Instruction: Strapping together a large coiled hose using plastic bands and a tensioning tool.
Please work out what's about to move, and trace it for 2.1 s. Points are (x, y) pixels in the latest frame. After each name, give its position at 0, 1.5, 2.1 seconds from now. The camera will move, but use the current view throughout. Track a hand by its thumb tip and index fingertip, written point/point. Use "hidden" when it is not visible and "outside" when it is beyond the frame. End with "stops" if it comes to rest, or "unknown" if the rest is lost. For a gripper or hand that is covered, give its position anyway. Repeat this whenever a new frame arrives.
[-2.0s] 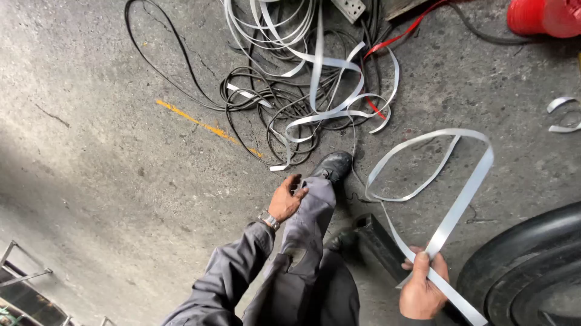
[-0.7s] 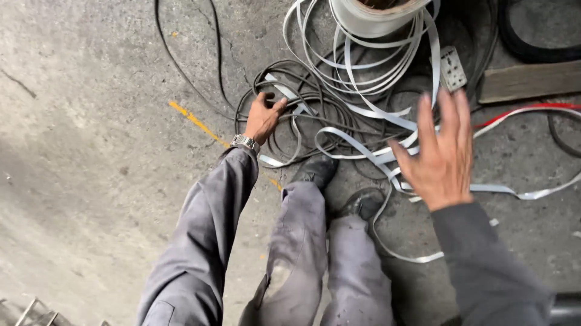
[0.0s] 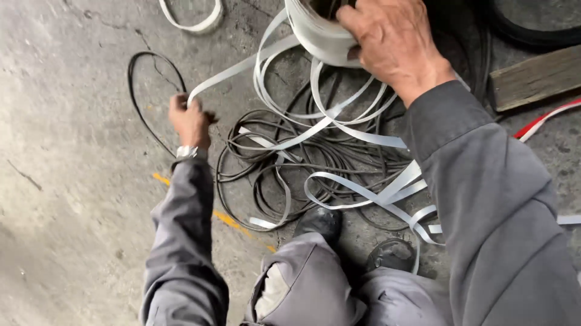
white strapping roll on cardboard core: (325, 27) (370, 16) (364, 20)
long white plastic strap: (222, 75) (234, 56) (292, 150)
left hand: (195, 98)/(193, 96) (224, 107)/(213, 93) (288, 253)/(298, 247)
right hand: (362, 35)/(352, 23) (404, 93)/(422, 37) (308, 217)/(282, 203)

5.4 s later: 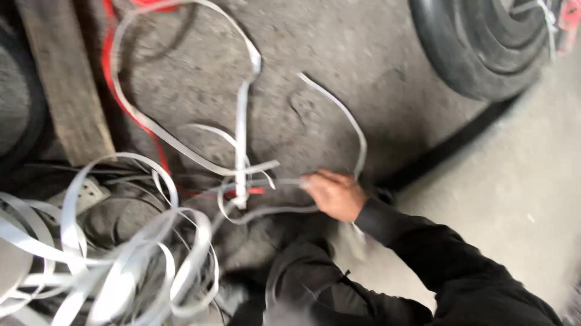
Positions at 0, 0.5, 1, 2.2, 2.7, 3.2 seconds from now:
long white plastic strap: (281, 183) outside outside outside outside outside
right hand: (305, 191)/(302, 184) outside outside outside outside outside

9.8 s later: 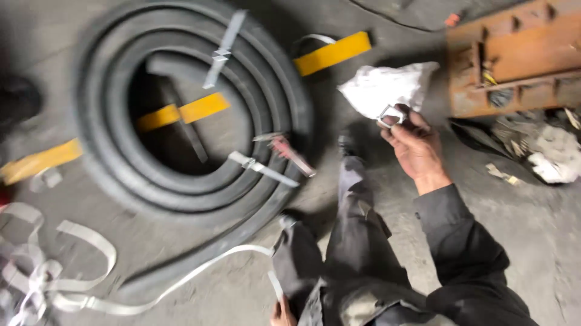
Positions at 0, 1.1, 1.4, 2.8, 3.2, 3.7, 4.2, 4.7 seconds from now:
long white plastic strap: hidden outside outside outside outside (54, 318) outside outside
metal wire buckle: (391, 117) outside hidden outside outside hidden hidden hidden
right hand: (396, 127)/(397, 109) outside outside outside outside outside outside outside

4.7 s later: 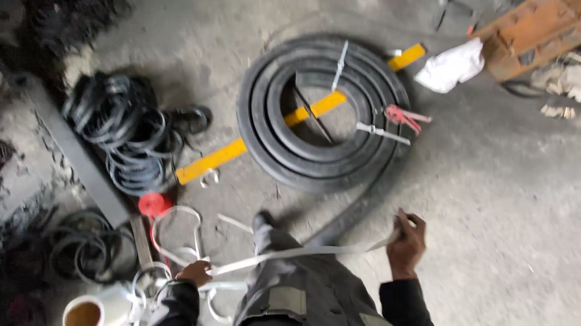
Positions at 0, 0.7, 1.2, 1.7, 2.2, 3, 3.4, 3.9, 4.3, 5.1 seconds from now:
long white plastic strap: (304, 251) (314, 262) (227, 201) (241, 192) (253, 195) (253, 210) (259, 208) (264, 201) (255, 203) (300, 146)
metal wire buckle: hidden hidden (309, 218) (303, 188) (315, 168) (282, 199) (269, 211) (270, 208) hidden hidden
left hand: (213, 276)/(211, 265) (308, 275)/(313, 270) (222, 219)/(226, 217) (228, 206)/(232, 205) (244, 200)/(246, 202) (264, 184)/(266, 185) (270, 190)/(271, 191) (265, 199)/(264, 202) (267, 186)/(266, 190) (266, 185)/(267, 192)
right hand: (397, 219)/(399, 211) (325, 240)/(323, 221) (300, 217)/(309, 199) (295, 188)/(298, 176) (308, 168)/(310, 163) (267, 196)/(268, 196) (261, 203)/(263, 209) (270, 197)/(269, 203) (275, 188)/(272, 190) (305, 143)/(301, 141)

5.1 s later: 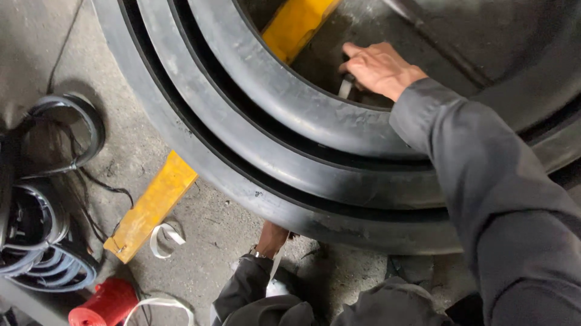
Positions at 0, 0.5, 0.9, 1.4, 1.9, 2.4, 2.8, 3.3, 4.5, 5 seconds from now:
long white plastic strap: (346, 88) (412, 46) (449, 158) (353, 219) outside (370, 318) (332, 259) (340, 303) outside outside
metal wire buckle: hidden (494, 36) (487, 102) (474, 220) outside outside outside outside outside outside
left hand: (289, 212)/(295, 225) (295, 251)/(292, 242) (322, 226)/(314, 185) (357, 258)/(370, 248) outside (356, 322)/(352, 288) (330, 279)/(320, 259) outside/(359, 276) outside outside
right hand: (361, 76)/(343, 71) (461, 20)/(468, 15) (451, 195)/(474, 189) outside/(444, 302) outside outside/(401, 313) outside/(438, 325) outside outside/(329, 324) outside

